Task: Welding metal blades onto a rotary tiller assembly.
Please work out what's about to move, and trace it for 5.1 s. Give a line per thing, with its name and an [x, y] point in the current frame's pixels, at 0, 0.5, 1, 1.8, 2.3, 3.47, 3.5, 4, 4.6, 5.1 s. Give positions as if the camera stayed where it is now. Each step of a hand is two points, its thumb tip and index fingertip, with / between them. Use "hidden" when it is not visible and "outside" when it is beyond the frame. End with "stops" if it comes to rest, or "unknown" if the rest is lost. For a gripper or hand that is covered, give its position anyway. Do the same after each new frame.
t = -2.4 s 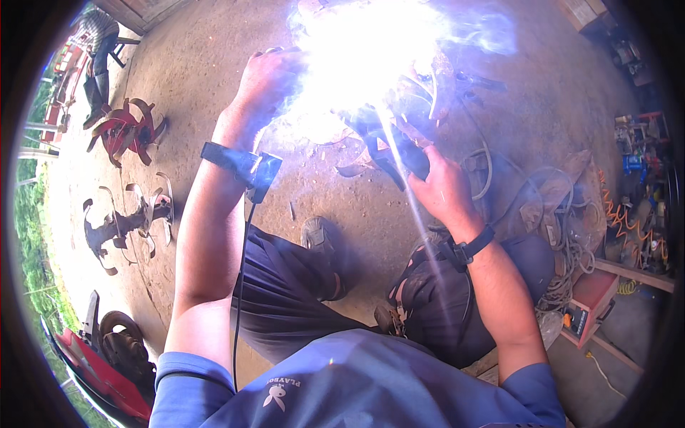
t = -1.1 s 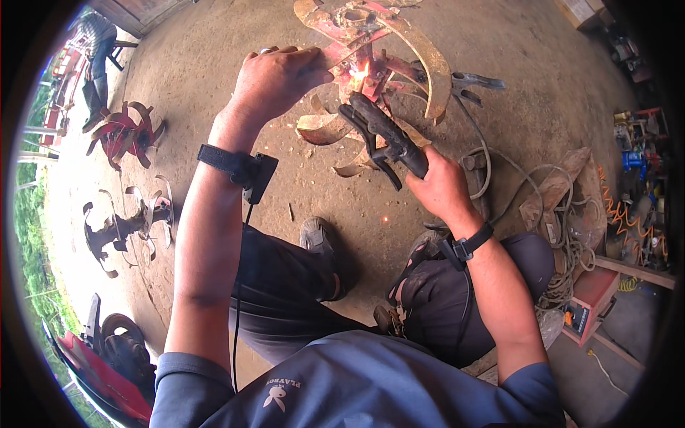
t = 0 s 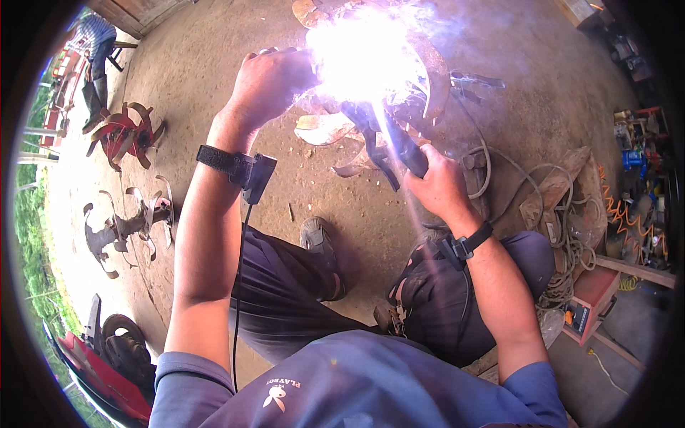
black welding electrode holder: [393, 139] [395, 135] [398, 136] [406, 129] [414, 125] [425, 155] [424, 155] [422, 145] [427, 148] [421, 143]
right hand: [410, 170]/[418, 157] [410, 169]/[420, 159] [411, 168]/[420, 154] [412, 168]/[419, 154] [415, 171]/[418, 157] [415, 164]/[416, 160] [414, 164]/[415, 160] [408, 165]/[409, 168] stops

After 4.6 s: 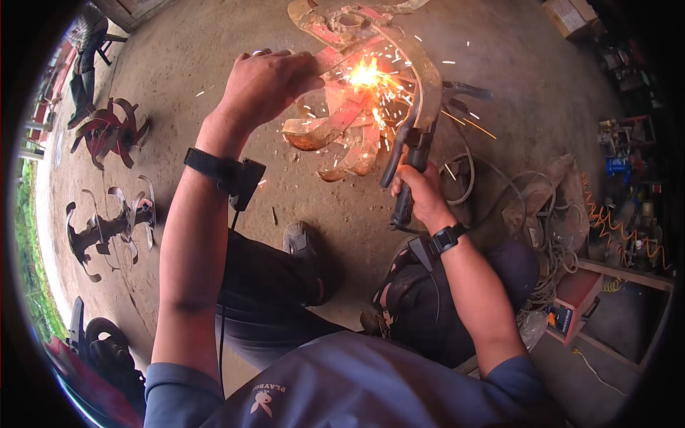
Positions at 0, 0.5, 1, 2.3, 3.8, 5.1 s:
black welding electrode holder: [413, 155] [408, 149] [416, 153] [415, 150] [406, 136] [415, 143]

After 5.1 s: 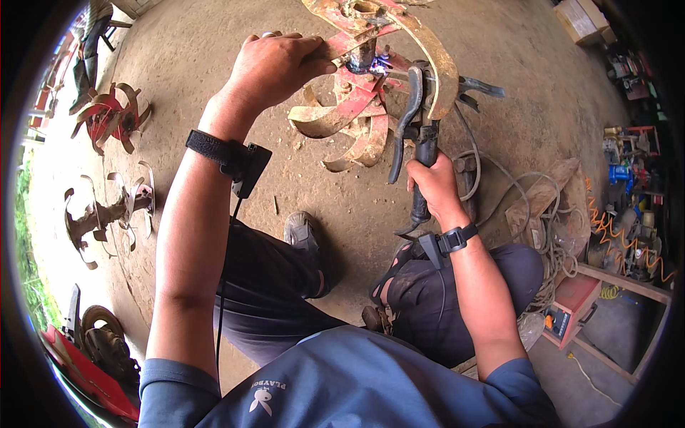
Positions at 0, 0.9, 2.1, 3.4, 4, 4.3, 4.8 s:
black welding electrode holder: [424, 137] [424, 136] [423, 138] [415, 137] [411, 132] [417, 136] [505, 172]
left hand: [316, 66]/[319, 50] [317, 70]/[325, 53] [320, 64]/[326, 47] [324, 70]/[309, 56] [324, 68]/[317, 55] [320, 63]/[315, 53] [362, 31]/[341, 41]
right hand: [409, 163]/[412, 164] [409, 161]/[412, 160] [410, 166]/[413, 164] [402, 156]/[402, 155] [396, 152]/[397, 151] [402, 152]/[404, 150] [488, 189]/[484, 191]

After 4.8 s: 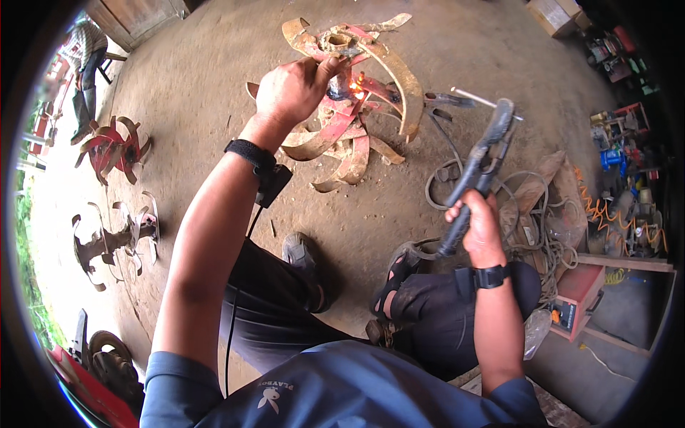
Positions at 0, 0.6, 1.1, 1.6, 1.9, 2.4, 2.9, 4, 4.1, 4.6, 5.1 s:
rusty red tiller blade assembly: [345, 94] [314, 105] [328, 112] [336, 113] [333, 111] [334, 111] [334, 114] [333, 105] stops
black welding electrode holder: [479, 171] [485, 186] [425, 156] [405, 146] [392, 156] [393, 159] [396, 149] [388, 154] stops
left hand: [331, 61]/[317, 71] [273, 56]/[275, 54] [305, 74]/[306, 67] [299, 139]/[274, 123] [301, 140]/[275, 136] [305, 142]/[274, 137] [297, 140]/[269, 134] [296, 139]/[270, 132] stops
right hand: [464, 190]/[461, 193] [478, 204]/[472, 203] [418, 180]/[416, 179] [400, 161]/[398, 169] [387, 166]/[384, 173] [386, 169]/[380, 173] [386, 167]/[384, 171] [378, 173]/[376, 175] stops

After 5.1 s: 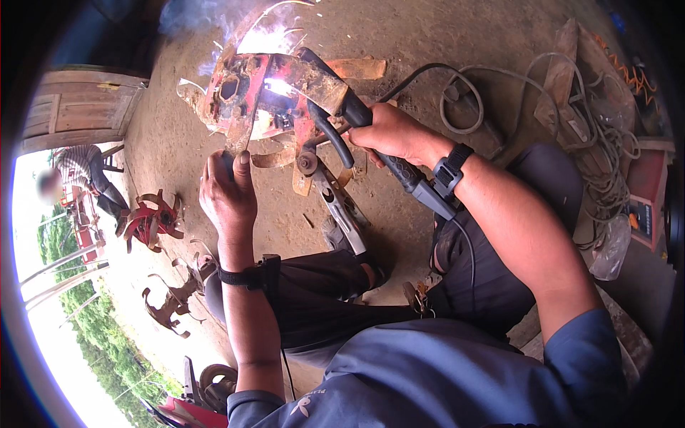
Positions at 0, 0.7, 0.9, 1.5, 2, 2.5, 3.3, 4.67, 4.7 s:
right hand: [352, 136]/[351, 135] [351, 137]/[341, 128] [351, 136]/[341, 126] [352, 137]/[345, 127] [350, 137]/[338, 125] [345, 136]/[346, 134] [352, 138]/[342, 126] [349, 140]/[351, 143] [349, 140]/[351, 142]

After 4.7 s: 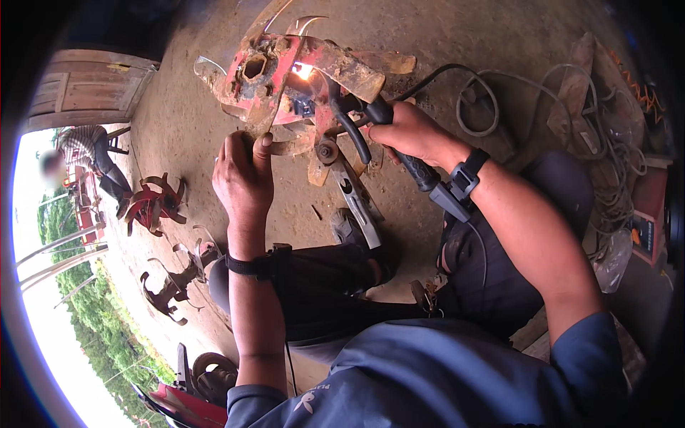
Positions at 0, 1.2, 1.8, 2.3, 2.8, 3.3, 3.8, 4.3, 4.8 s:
right hand: [369, 132]/[370, 135] [379, 134]/[381, 125] [379, 134]/[378, 125] [377, 134]/[379, 127] [376, 139]/[380, 128] [374, 136]/[378, 126] [380, 136]/[381, 129] [379, 138]/[381, 127] [378, 132]/[379, 122]

